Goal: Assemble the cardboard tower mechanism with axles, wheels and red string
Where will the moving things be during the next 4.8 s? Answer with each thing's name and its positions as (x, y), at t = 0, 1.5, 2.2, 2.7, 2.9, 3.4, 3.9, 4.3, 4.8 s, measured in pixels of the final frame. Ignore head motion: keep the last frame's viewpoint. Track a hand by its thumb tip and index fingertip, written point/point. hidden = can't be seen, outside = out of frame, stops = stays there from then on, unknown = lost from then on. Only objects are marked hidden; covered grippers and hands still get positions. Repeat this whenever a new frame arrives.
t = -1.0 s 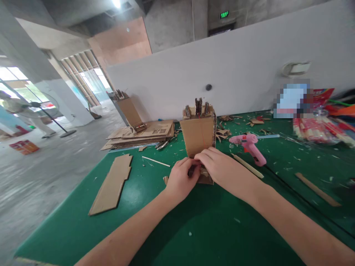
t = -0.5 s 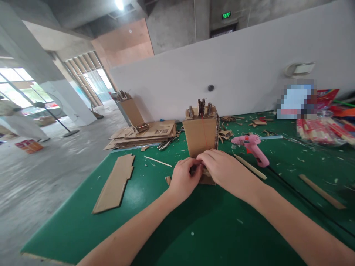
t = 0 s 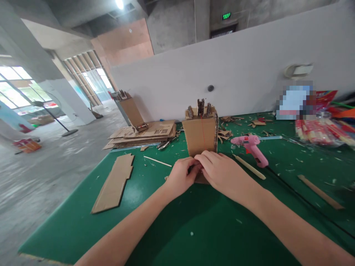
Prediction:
red string: (199, 163) (200, 166) (201, 167) (202, 170) (202, 170) (202, 172) (204, 175) (204, 176) (204, 169)
left hand: (199, 166)/(202, 170) (199, 169)/(200, 172) (197, 174)/(195, 174) (200, 192)/(196, 188) (196, 195)/(194, 195) (197, 205)/(192, 209) (205, 216)/(196, 216) (199, 183)/(192, 192) (199, 177)/(204, 167)
right hand: (205, 167)/(198, 165) (204, 169)/(197, 168) (206, 169)/(201, 170) (215, 164)/(203, 166) (213, 163)/(204, 165) (209, 163)/(202, 166) (208, 167)/(200, 169) (215, 180)/(207, 180) (211, 171)/(201, 176)

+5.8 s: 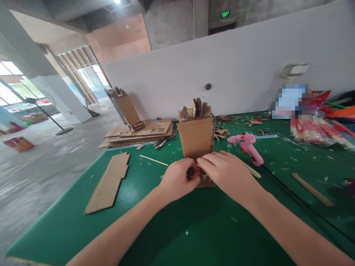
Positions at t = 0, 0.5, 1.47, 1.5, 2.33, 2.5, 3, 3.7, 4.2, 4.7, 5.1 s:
red string: (198, 166) hidden hidden hidden (202, 173) (202, 170) (201, 174) (202, 172) (196, 171) (200, 171) (198, 168)
left hand: (195, 175)/(194, 176) (194, 174)/(193, 176) (195, 172)/(194, 174) (195, 172)/(194, 173) (200, 177)/(196, 179) (201, 185)/(200, 186) (200, 197)/(200, 197) (200, 180)/(201, 182) (191, 172)/(192, 171) (192, 173)/(198, 160) (196, 174)/(199, 174)
right hand: (209, 166)/(205, 171) (206, 171)/(205, 174) (208, 168)/(201, 167) (208, 168)/(200, 167) (208, 168)/(206, 169) (212, 164)/(209, 167) (209, 162)/(206, 165) (213, 175)/(203, 174) (201, 173)/(198, 178) (206, 168)/(204, 173) (205, 172)/(200, 173)

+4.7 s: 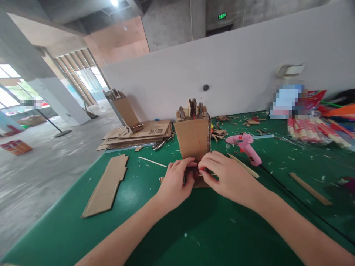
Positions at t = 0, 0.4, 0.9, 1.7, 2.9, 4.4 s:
left hand: (190, 174)/(196, 161) (194, 175)/(198, 175) (192, 174)/(195, 174) (191, 173)/(195, 169) (192, 175)/(195, 175) (193, 169)/(195, 175)
right hand: (204, 169)/(202, 174) (203, 173)/(198, 174) (201, 169)/(198, 170) (204, 172)/(200, 173) (200, 173)/(194, 175) (200, 174)/(198, 176)

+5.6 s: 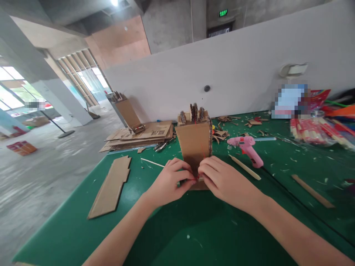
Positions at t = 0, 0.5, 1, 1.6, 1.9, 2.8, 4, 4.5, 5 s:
cardboard tower: (195, 147) (195, 148) (196, 148) (196, 148) (192, 138) (190, 135) stops
wooden axle with cardboard wheels: hidden (196, 179) (197, 179) (196, 181) (195, 174) (191, 159) (193, 161) stops
red string: (197, 178) (198, 175) (200, 174) (198, 182) (199, 170) (194, 162) stops
left hand: (193, 180)/(194, 183) (200, 203)/(199, 203) (201, 203)/(201, 204) (202, 205)/(203, 202) (200, 186)/(200, 185) (174, 162)/(176, 161) (179, 165)/(180, 167) stops
right hand: (206, 175)/(203, 181) (208, 170)/(204, 176) (205, 170)/(201, 176) (207, 182)/(201, 185) (206, 170)/(198, 169) (211, 157)/(207, 159) (204, 162)/(197, 153) (205, 167)/(201, 149) (205, 167)/(201, 149)

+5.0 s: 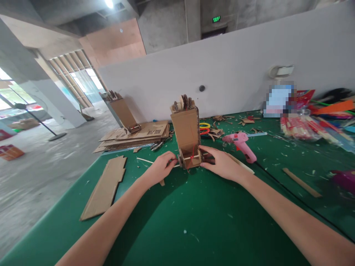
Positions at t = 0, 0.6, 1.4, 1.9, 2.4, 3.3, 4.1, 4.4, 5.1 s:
left hand: (176, 160)/(176, 165) (173, 160)/(173, 161) (170, 161)/(174, 159) (173, 166)/(172, 167) stops
right hand: (202, 163)/(197, 146) (205, 155)/(201, 154) (205, 156)/(201, 154) (203, 163)/(197, 148) stops

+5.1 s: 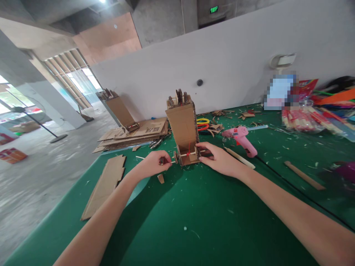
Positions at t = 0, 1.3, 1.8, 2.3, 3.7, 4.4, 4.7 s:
left hand: (171, 164)/(170, 165) (168, 163)/(167, 164) (166, 162)/(165, 163) (165, 161)/(163, 162) (170, 162)/(169, 164) (183, 157)/(185, 152) (184, 159)/(183, 159)
right hand: (201, 157)/(195, 146) (200, 159)/(194, 146) (200, 159)/(193, 147) (200, 159)/(193, 147) (200, 159)/(194, 147) (203, 155)/(199, 141) (202, 157)/(198, 146)

